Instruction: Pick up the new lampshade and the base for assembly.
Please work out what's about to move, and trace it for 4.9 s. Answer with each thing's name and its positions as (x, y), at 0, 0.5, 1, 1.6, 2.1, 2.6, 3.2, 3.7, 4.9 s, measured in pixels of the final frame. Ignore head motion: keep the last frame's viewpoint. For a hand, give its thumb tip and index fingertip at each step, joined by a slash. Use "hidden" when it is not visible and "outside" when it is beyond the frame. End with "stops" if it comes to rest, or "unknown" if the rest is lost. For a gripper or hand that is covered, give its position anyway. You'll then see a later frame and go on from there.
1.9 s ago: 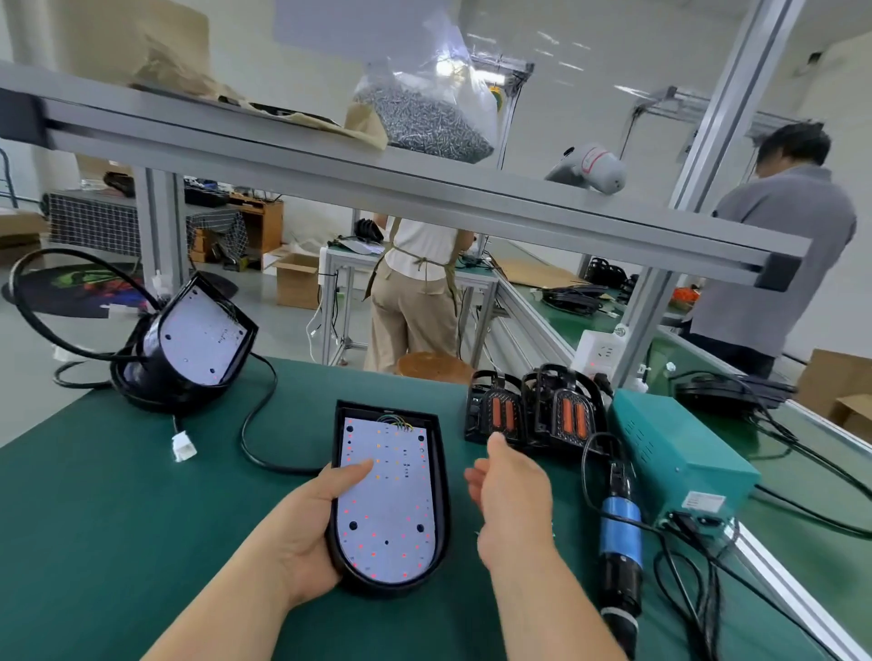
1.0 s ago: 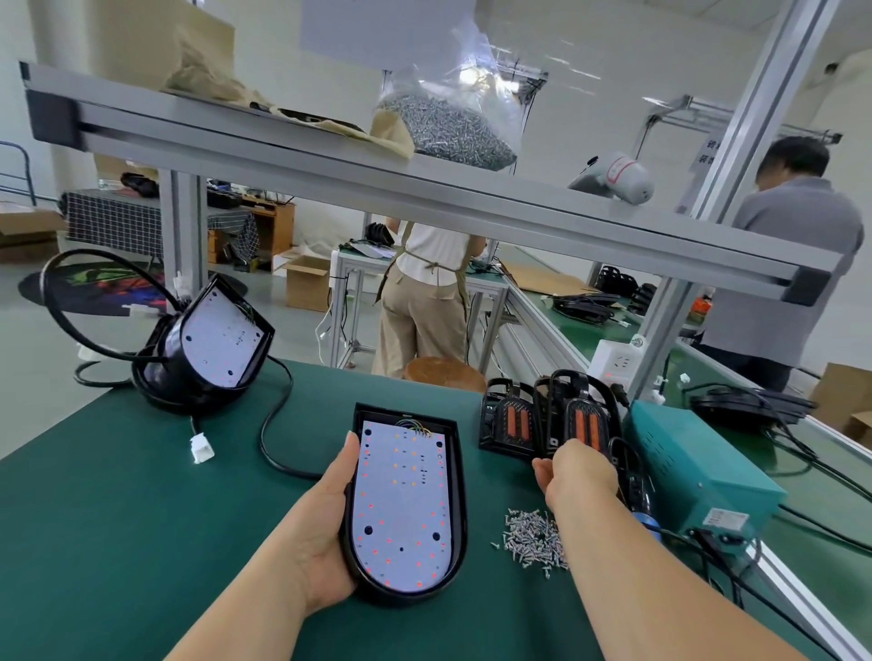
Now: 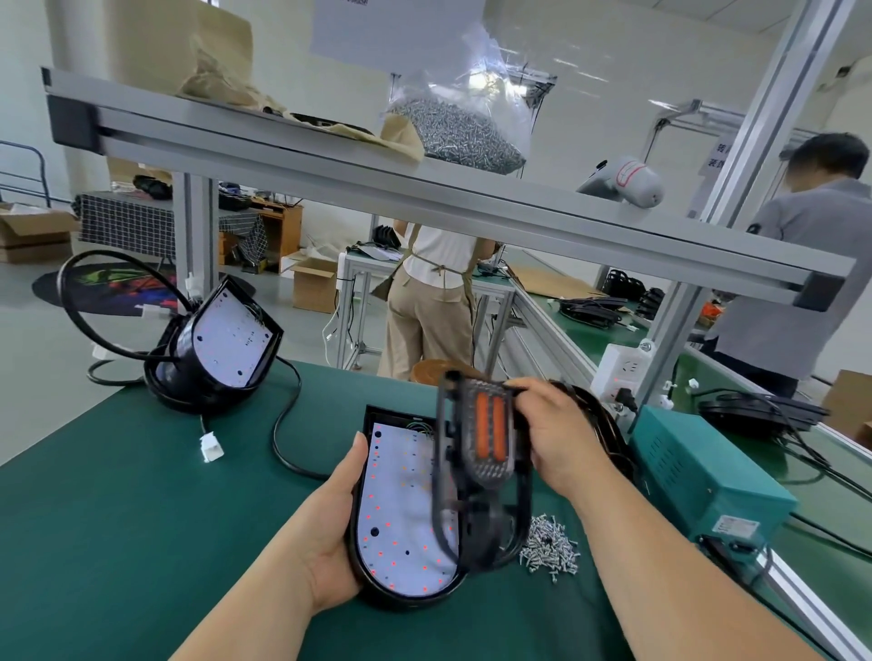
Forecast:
black lamp base with white LED board: (410, 507) (414, 506) (411, 498) (420, 499) (404, 481) (441, 459) (457, 481) (426, 450) (395, 481)
black lampshade frame with orange strips: (482, 467) (417, 488) (414, 484) (427, 489) (410, 469) (448, 448) (465, 471) (438, 445) (403, 476)
left hand: (369, 429)/(428, 463) (388, 441)/(432, 468) (407, 482)/(414, 459) (410, 484)/(415, 460) (396, 468)/(398, 448) (449, 519)/(432, 469) (445, 507)/(444, 474) (390, 476)/(384, 444) (362, 454)/(350, 427)
right hand: (508, 398)/(488, 393) (458, 417)/(435, 398) (466, 433)/(423, 464) (471, 441)/(445, 480) (401, 502)/(424, 476) (432, 470)/(443, 466) (470, 448)/(451, 444) (496, 435)/(449, 440) (436, 479)/(439, 452)

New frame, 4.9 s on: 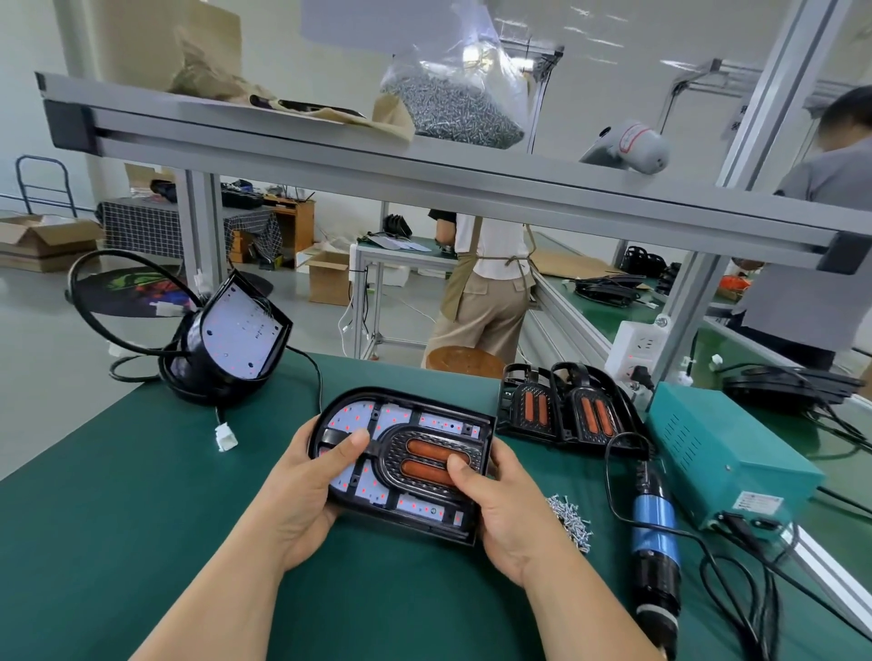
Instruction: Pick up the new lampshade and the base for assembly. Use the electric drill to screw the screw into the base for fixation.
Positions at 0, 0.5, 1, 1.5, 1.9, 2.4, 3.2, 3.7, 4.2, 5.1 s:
black lamp base with white LED board: (402, 465) (432, 436) (422, 479) (418, 492) (413, 489) (423, 498) (440, 550) (438, 556) (448, 571) (460, 567)
black lampshade frame with orange strips: (406, 459) (435, 427) (423, 470) (418, 481) (414, 478) (426, 487) (445, 536) (443, 542) (450, 555) (465, 553)
blue and black electric screwdriver: (655, 551) (655, 551) (655, 551) (655, 551) (655, 551) (655, 551) (654, 558) (698, 528) (699, 513) (714, 530)
left hand: (366, 439)/(357, 413) (404, 436)/(393, 430) (406, 464)/(424, 465) (411, 461)/(417, 467) (407, 461)/(411, 463) (412, 485)/(424, 467) (430, 522)/(401, 423) (413, 519)/(385, 422) (433, 513)/(381, 426) (497, 500)/(500, 513)
right hand: (442, 462)/(446, 435) (448, 440)/(436, 433) (440, 447)/(424, 446) (431, 451)/(427, 446) (408, 482)/(429, 453) (456, 434)/(508, 478) (615, 540)/(646, 558) (647, 513)/(666, 512) (698, 458)/(680, 470) (722, 480)/(703, 496)

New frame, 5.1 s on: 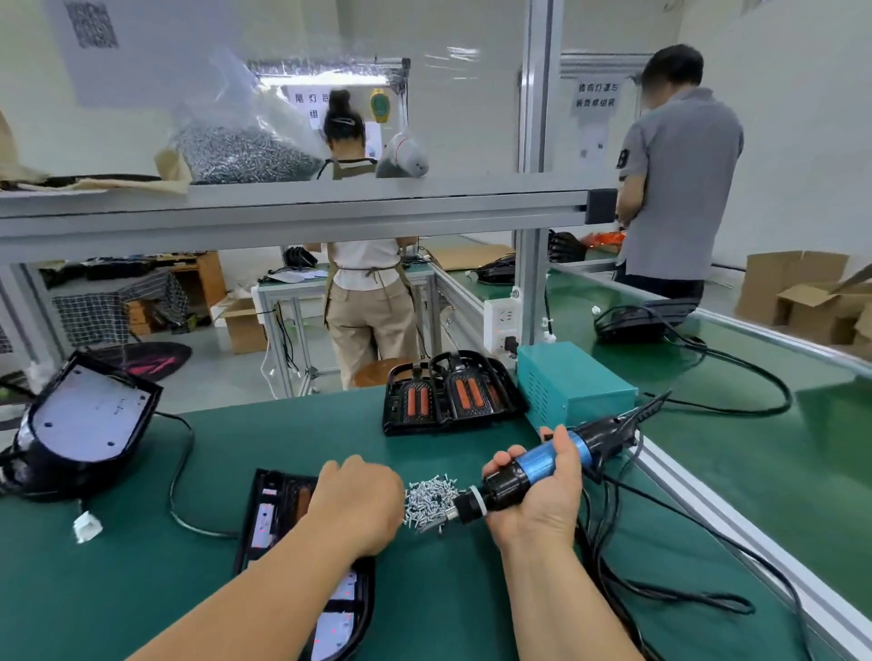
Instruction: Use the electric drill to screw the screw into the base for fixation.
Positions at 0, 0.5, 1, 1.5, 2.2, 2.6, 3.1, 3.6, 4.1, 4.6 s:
black lampshade frame with orange strips: (305, 545) (305, 545) (305, 545) (305, 545) (305, 545) (305, 545) (305, 545) (297, 563) stops
blue and black electric screwdriver: (545, 463) (545, 467) (544, 467) (541, 467) (542, 460) (548, 451) (554, 456) (481, 401) (428, 387) (407, 380)
small silver screw: hidden (408, 496) (416, 516) (414, 518) (414, 523) (417, 520) (417, 500) (362, 490) (345, 492) (337, 499)
left hand: (375, 498)/(385, 510) (395, 495)/(407, 494) (408, 515)/(419, 503) (405, 512)/(414, 495) (397, 516)/(410, 500) (407, 512)/(414, 497) (308, 465)/(269, 424) (313, 544)/(318, 537) stops
right hand: (546, 419)/(534, 437) (566, 424)/(545, 436) (567, 426)/(543, 434) (567, 426)/(543, 436) (568, 415)/(546, 422) (566, 407)/(548, 393) (573, 411)/(565, 417) (466, 365)/(476, 371) (407, 362)/(417, 363) (377, 362)/(394, 357)

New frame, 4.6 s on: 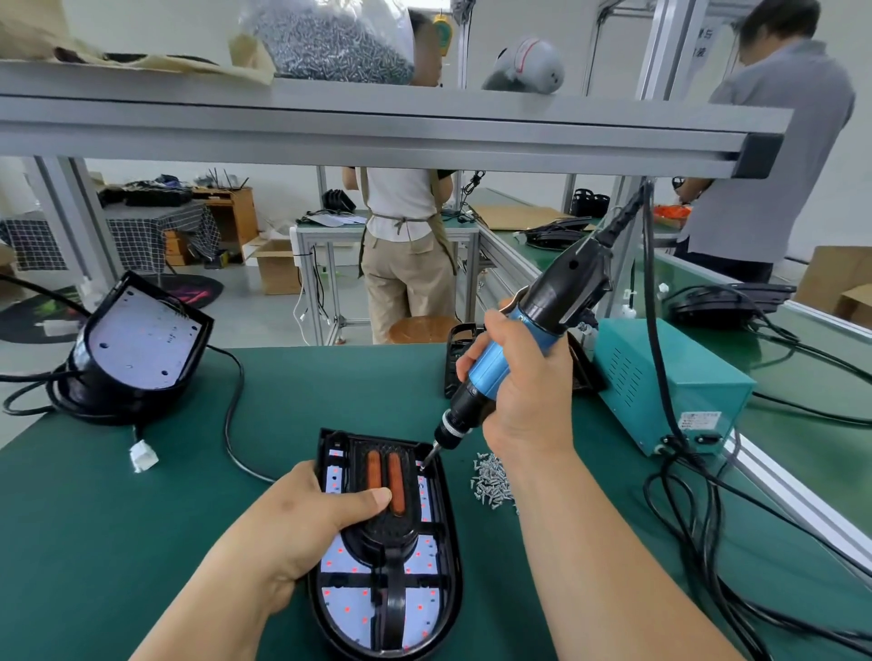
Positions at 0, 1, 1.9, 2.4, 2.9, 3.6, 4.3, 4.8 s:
black lamp base with white LED board: (384, 544) (390, 546) (386, 547) (384, 545) (386, 546) (386, 544) (387, 543) (376, 521)
black lampshade frame with orange strips: (387, 530) (394, 531) (387, 532) (385, 532) (385, 533) (385, 531) (386, 531) (375, 508)
blue and black electric screwdriver: (515, 343) (515, 343) (512, 349) (512, 347) (514, 350) (514, 345) (511, 350) (569, 349)
left hand: (389, 507)/(383, 494) (401, 508)/(403, 501) (387, 499)/(395, 498) (388, 501)/(391, 494) (387, 503)/(392, 496) (388, 502)/(390, 494) (388, 503)/(392, 495) (375, 478)/(378, 472)
right hand: (481, 318)/(497, 314) (484, 319)/(498, 319) (477, 318)/(492, 324) (481, 319)/(495, 324) (486, 321)/(498, 326) (485, 320)/(500, 329) (482, 323)/(495, 329) (542, 311)/(558, 320)

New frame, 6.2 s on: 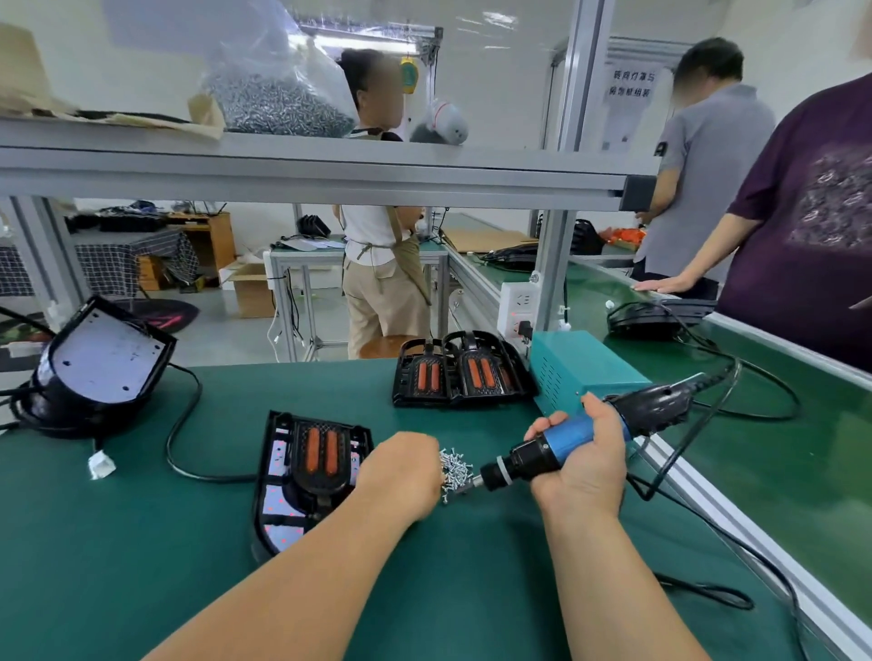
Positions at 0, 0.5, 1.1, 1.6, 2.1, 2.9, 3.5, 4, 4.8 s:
left hand: (414, 470)/(423, 472) (431, 442)/(430, 457) (429, 455)/(421, 439) (432, 458)/(422, 448) (432, 460)/(422, 450) (429, 461)/(423, 456) (426, 451)/(426, 444) (424, 457)/(427, 451) (423, 451)/(423, 443)
right hand: (571, 393)/(577, 404) (581, 392)/(572, 412) (602, 394)/(589, 405) (602, 393)/(588, 405) (601, 392)/(588, 403) (601, 388)/(588, 399) (599, 397)/(585, 409) stops

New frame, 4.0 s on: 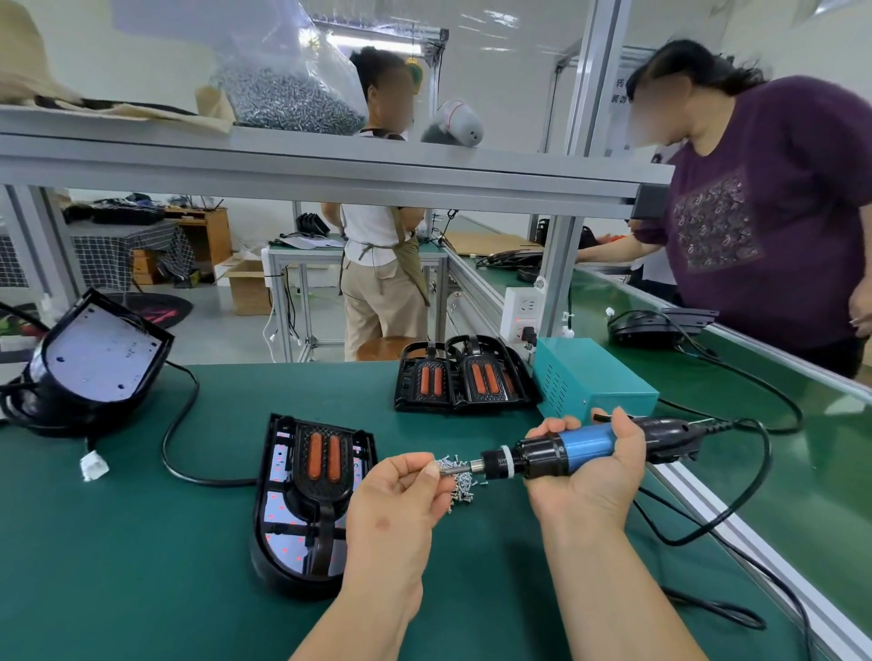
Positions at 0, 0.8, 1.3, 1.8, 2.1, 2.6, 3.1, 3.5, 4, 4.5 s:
black lamp base with white LED board: (313, 506) (313, 506) (313, 506) (313, 506) (313, 506) (313, 506) (313, 506) (299, 508) stops
blue and black electric screwdriver: (580, 447) (581, 449) (582, 451) (583, 451) (574, 450) (604, 456) (590, 454) (534, 439) (423, 390) (417, 394)
small silver screw: (440, 470) (439, 466) (441, 463) (444, 464) (422, 473) (455, 451) (446, 461) (386, 489) (290, 509) (284, 518)
left hand: (430, 466)/(433, 459) (428, 459)/(429, 451) (432, 453)/(436, 461) (438, 456)/(444, 465) (458, 465)/(467, 475) (474, 498)/(463, 488) (270, 445)/(263, 457) (265, 453)/(322, 471) (285, 455)/(331, 464) (288, 454)/(328, 461)
right hand: (604, 402)/(590, 415) (603, 406)/(590, 418) (604, 407)/(590, 420) (605, 408)/(591, 419) (594, 409)/(581, 420) (630, 412)/(613, 427) (614, 409)/(599, 423) (557, 390)/(542, 402) (413, 345)/(418, 357) (400, 357)/(405, 364)

